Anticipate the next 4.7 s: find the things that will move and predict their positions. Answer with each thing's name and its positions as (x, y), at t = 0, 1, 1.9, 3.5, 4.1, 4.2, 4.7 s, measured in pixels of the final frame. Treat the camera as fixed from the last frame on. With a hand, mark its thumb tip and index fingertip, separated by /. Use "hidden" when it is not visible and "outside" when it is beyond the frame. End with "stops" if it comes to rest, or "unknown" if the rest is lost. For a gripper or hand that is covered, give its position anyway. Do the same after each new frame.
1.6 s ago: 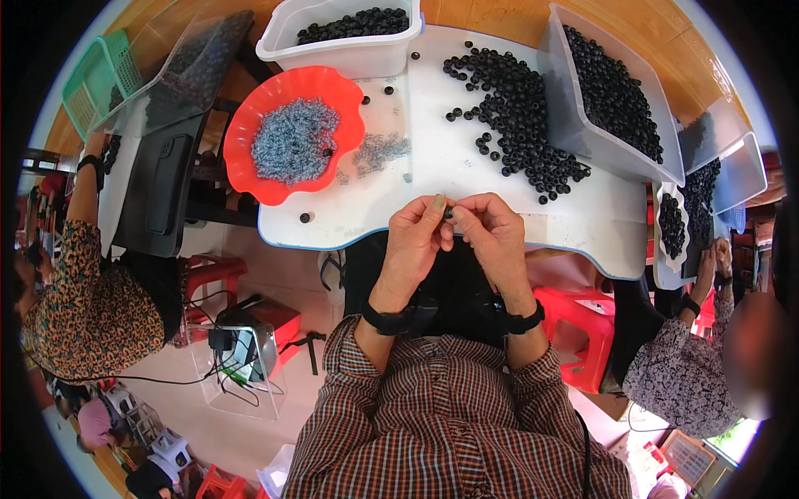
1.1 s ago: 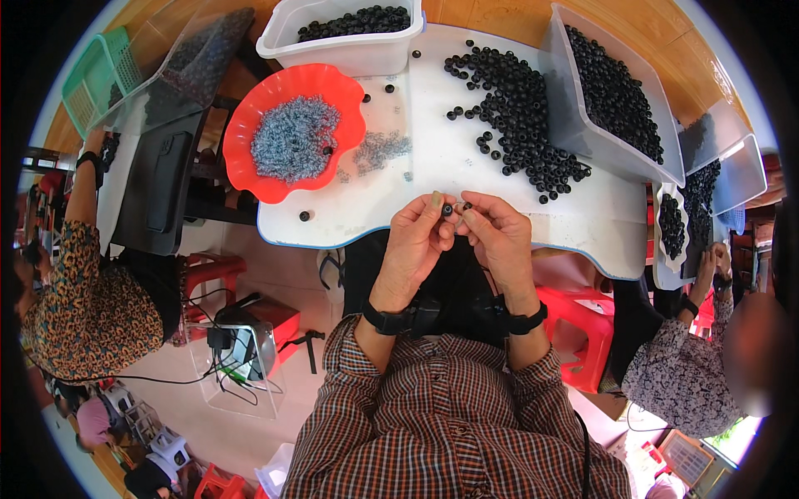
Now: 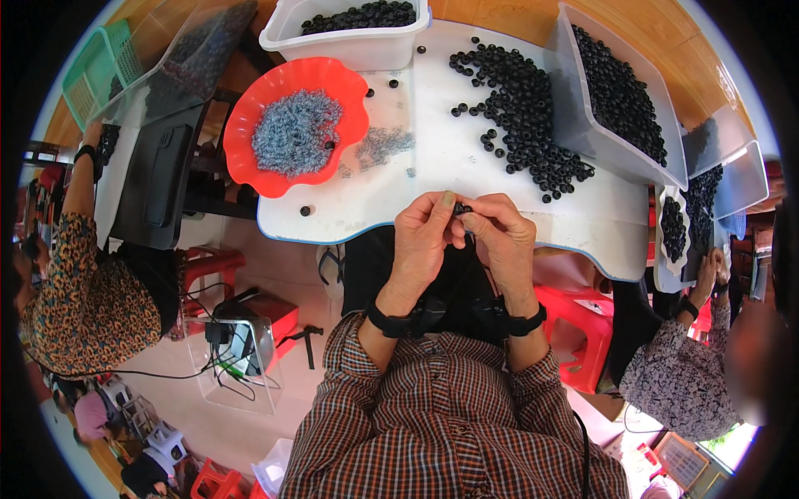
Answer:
black plastic bead: (458, 208) (463, 209) (461, 206) hidden (437, 213) (438, 209) (441, 197)
left hand: (446, 196)/(462, 201) (452, 205)/(463, 197) (448, 204)/(462, 195) (452, 221)/(453, 212) (422, 205)/(441, 199) (421, 203)/(442, 195) (426, 188)/(445, 183)
right hand: (466, 218)/(467, 199) (471, 217)/(472, 203) (468, 215)/(469, 201) (459, 231)/(462, 222) (468, 222)/(469, 211) (470, 218)/(471, 209) (480, 207)/(481, 199)

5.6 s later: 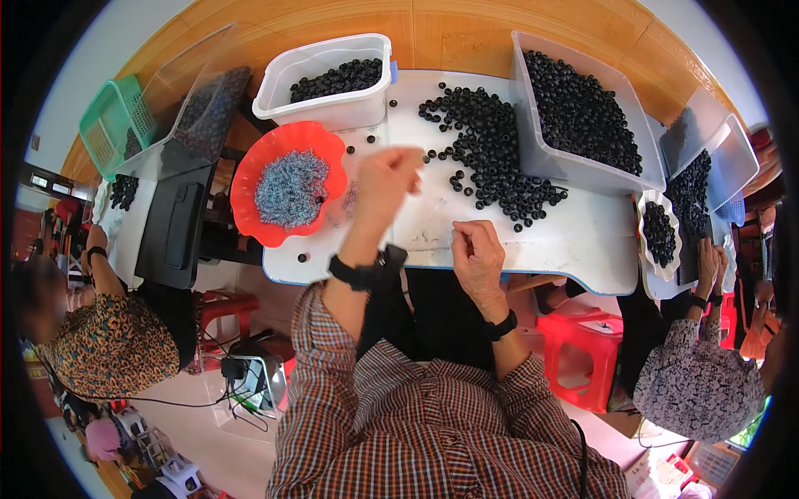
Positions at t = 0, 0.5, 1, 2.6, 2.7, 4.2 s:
left hand: (417, 157)/(419, 156) (440, 207)/(435, 201) (443, 219)/(440, 215) (429, 216)/(439, 208) (428, 218)/(438, 210) (403, 265)/(415, 257)
right hand: (459, 234)/(459, 227) (460, 232)/(461, 223) (458, 230)/(459, 217) (464, 235)/(467, 230) (464, 235)/(467, 230) (416, 267)/(419, 267)

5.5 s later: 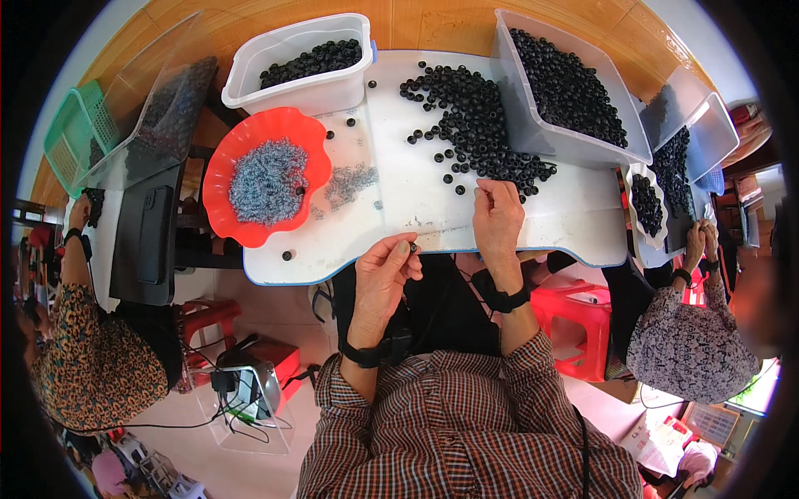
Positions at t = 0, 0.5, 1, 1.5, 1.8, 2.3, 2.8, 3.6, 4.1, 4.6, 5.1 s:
black plastic bead: (413, 247) (412, 245) (416, 242) (435, 231) (436, 230) hidden hidden (427, 237) stops
black plastic cap: hidden hidden (472, 171) (442, 207) (437, 211) (435, 213) (438, 212) (427, 222) (437, 221) (441, 223) (432, 224)
left hand: (401, 245)/(413, 235) (400, 242)/(412, 234) (402, 237)/(417, 230) (426, 221)/(431, 207) (428, 222)/(431, 210) (428, 222)/(432, 218) (427, 224)/(433, 223) (413, 225)/(426, 223) (410, 227)/(425, 223) (415, 232)/(429, 221) (417, 232)/(426, 222)
right hand: (483, 193)/(481, 183) (466, 177)/(470, 167) (471, 175)/(475, 170) (452, 207)/(441, 207) (445, 215)/(436, 213) (441, 217)/(437, 214) (445, 215)/(441, 215) (438, 221)/(433, 210) (441, 226)/(434, 216) (450, 224)/(440, 216) (439, 228)/(434, 217)

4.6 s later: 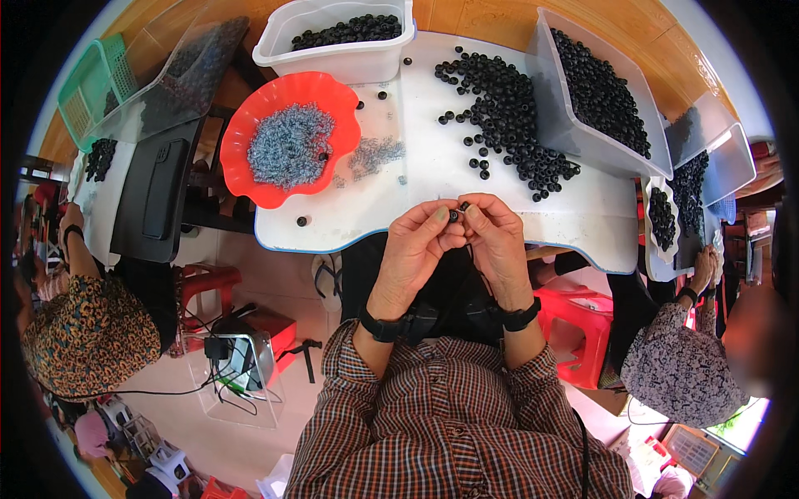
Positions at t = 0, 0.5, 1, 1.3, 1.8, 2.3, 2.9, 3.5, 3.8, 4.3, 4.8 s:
black plastic bead: (453, 216) (452, 216) (449, 218) (447, 216) (446, 215) (445, 217) (451, 222) (446, 223) (444, 224) (429, 221) (401, 149)
left hand: (438, 211)/(452, 203) (439, 212)/(449, 204) (435, 212)/(446, 204) (432, 211)/(446, 201) (431, 210)/(445, 202) (431, 212)/(445, 203) (437, 219)/(446, 209) (444, 221)/(445, 211) (432, 219)/(444, 212) (414, 215)/(430, 210) (385, 145)/(404, 135)
right hand: (473, 208)/(464, 198) (461, 211)/(458, 199) (458, 216)/(455, 203) (460, 215)/(455, 202) (458, 219)/(454, 206) (457, 222)/(455, 210) (459, 223)/(457, 213) (454, 230)/(454, 223) (456, 234)/(454, 221) (459, 227)/(456, 216) (456, 203)/(453, 196)

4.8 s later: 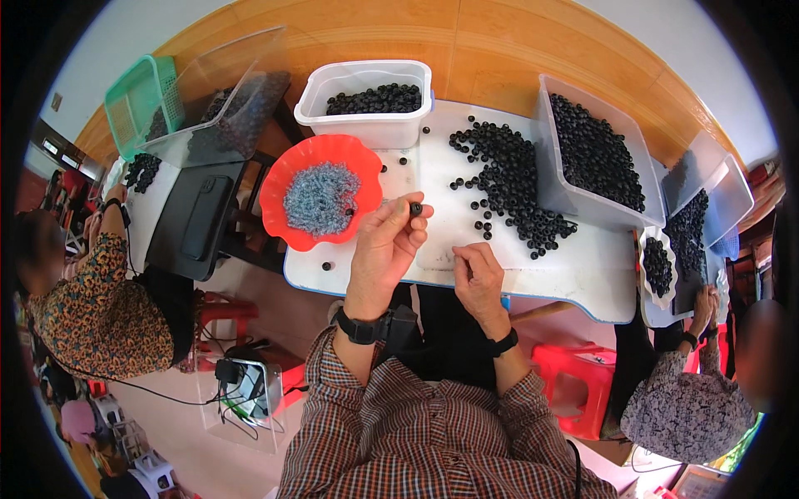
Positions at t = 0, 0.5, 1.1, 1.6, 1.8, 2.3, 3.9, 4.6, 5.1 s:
black plastic bead: (415, 208) (404, 151) hidden hidden hidden hidden hidden hidden hidden
small translucent blue ring: hidden hidden hidden hidden hidden (437, 254) (453, 255) hidden hidden
left hand: (401, 204)/(418, 197) (394, 139)/(409, 145) (406, 177)/(408, 179) (411, 245)/(415, 230) (412, 245)/(413, 235) (435, 256)/(432, 251) (448, 246)/(451, 249) (448, 241)/(451, 247) (442, 239)/(446, 242)

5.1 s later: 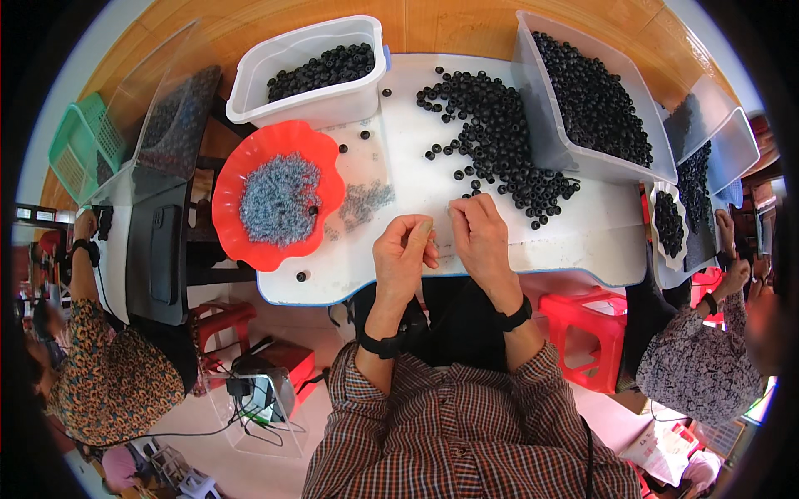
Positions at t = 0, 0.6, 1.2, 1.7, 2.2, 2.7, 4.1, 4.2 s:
left hand: (426, 223)/(431, 224) (429, 232)/(433, 227) (435, 237)/(438, 230) (436, 234)/(436, 235) (437, 236)/(438, 235) (442, 238)/(445, 229) (434, 223)/(439, 238) (434, 223)/(439, 238)
right hand: (457, 213)/(457, 207) (447, 229)/(445, 235) (449, 234)/(444, 247) (449, 235)/(443, 244) (450, 235)/(442, 245) (458, 231)/(451, 248) (445, 244)/(452, 241) (445, 244)/(452, 241)

